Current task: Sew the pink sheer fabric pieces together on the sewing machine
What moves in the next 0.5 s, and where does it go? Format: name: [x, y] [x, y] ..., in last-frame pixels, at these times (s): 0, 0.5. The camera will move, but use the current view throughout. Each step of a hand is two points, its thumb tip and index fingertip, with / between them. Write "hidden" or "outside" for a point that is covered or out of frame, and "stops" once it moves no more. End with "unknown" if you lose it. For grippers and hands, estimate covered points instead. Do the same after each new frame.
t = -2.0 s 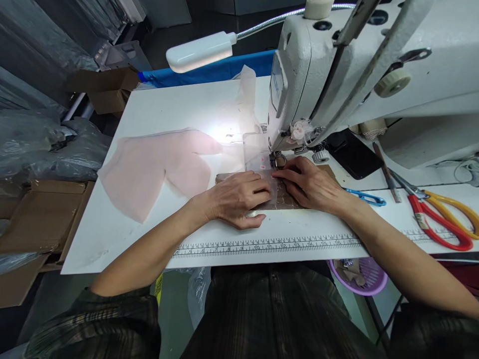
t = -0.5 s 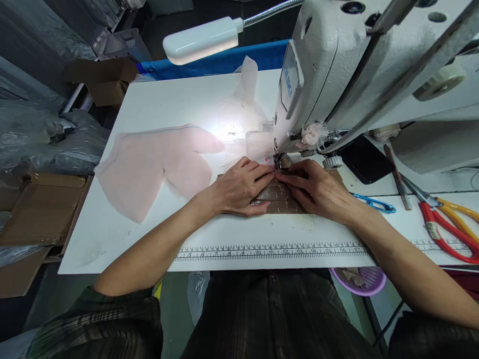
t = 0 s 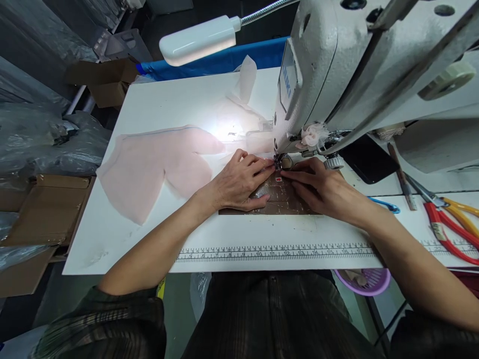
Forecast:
right hand: [295, 184]/[279, 174] [305, 160]/[304, 174]

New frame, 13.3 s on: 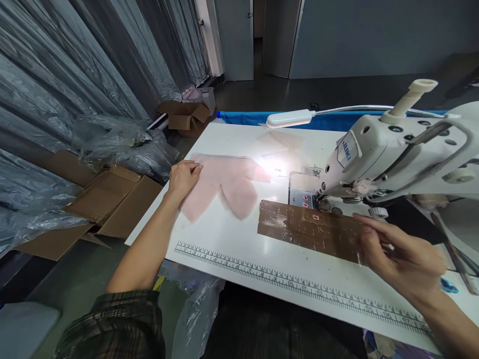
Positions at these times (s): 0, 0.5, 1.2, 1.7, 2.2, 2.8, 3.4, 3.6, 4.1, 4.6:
large sheer pink fabric panel: [219, 179] [218, 180] [213, 176] [218, 180] [220, 178] [279, 235] [307, 237] [305, 237] [309, 241] [330, 293]
left hand: [201, 168]/[202, 167] [254, 161]/[249, 165] [272, 145]/[271, 144] [203, 164]/[202, 167] [199, 163]/[201, 161] [299, 251]/[297, 252] [294, 214]/[296, 211] [299, 206]/[294, 206] [293, 197]/[287, 200] [311, 252]/[297, 245]
right hand: [366, 230]/[352, 217] [337, 229]/[328, 220] [334, 227]/[323, 220] [331, 233]/[321, 225] [331, 234]/[323, 225] [324, 256]/[312, 228] [337, 244]/[326, 226] [327, 217]/[330, 224] [336, 211]/[335, 223] [385, 308]/[356, 290]

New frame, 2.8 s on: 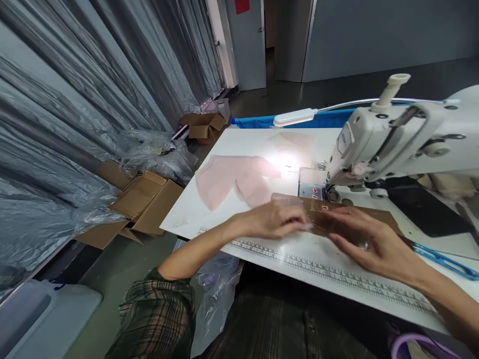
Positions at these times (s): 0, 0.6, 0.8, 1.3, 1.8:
large sheer pink fabric panel: [288, 221] [317, 226] [314, 226] [318, 228] [337, 273]
left hand: [305, 231]/[303, 233] [303, 203]/[304, 201] [307, 195]/[302, 196] [300, 186]/[295, 189] [315, 230]/[303, 226]
right hand: [330, 237]/[319, 214] [344, 228]/[335, 215] [334, 205]/[339, 212] [341, 196]/[343, 211] [386, 279]/[363, 269]

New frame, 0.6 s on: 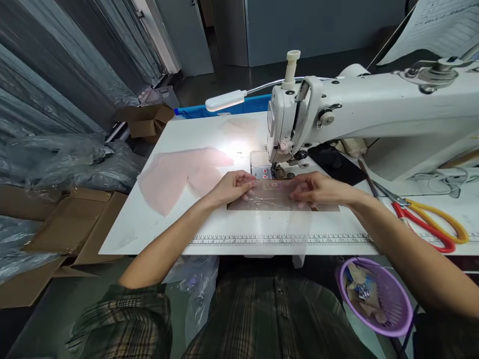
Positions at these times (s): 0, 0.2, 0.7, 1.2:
large sheer pink fabric panel: [271, 204] [269, 205] [270, 206] [287, 240]
left hand: [255, 187]/[256, 184] [256, 179]/[253, 181] [248, 172]/[244, 176] [262, 210]/[254, 209]
right hand: [288, 201]/[283, 191] [279, 183]/[285, 188] [281, 174]/[287, 186] [316, 233]/[304, 231]

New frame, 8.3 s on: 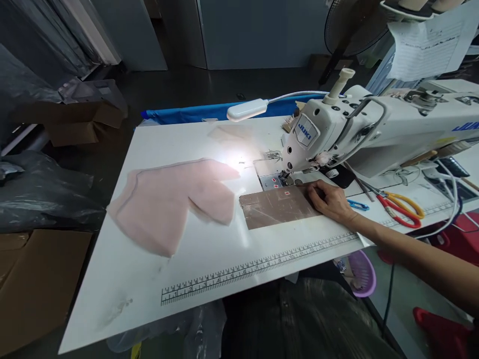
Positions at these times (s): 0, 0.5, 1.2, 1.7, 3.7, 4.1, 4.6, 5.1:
small sheer pink fabric piece: [231, 138] [231, 138] [231, 138] [231, 138] [235, 139] [246, 150] [261, 140] [261, 140]
large sheer pink fabric panel: [281, 213] [283, 212] [296, 206] [286, 210] [269, 211] [269, 209] [277, 208] [275, 209]
right hand: [309, 190]/[310, 194] [308, 197]/[305, 190] [311, 193]/[307, 189] [293, 191]/[284, 191] [297, 199]/[281, 191] [296, 199]/[281, 191] [294, 195]/[280, 187] [300, 198]/[284, 194]

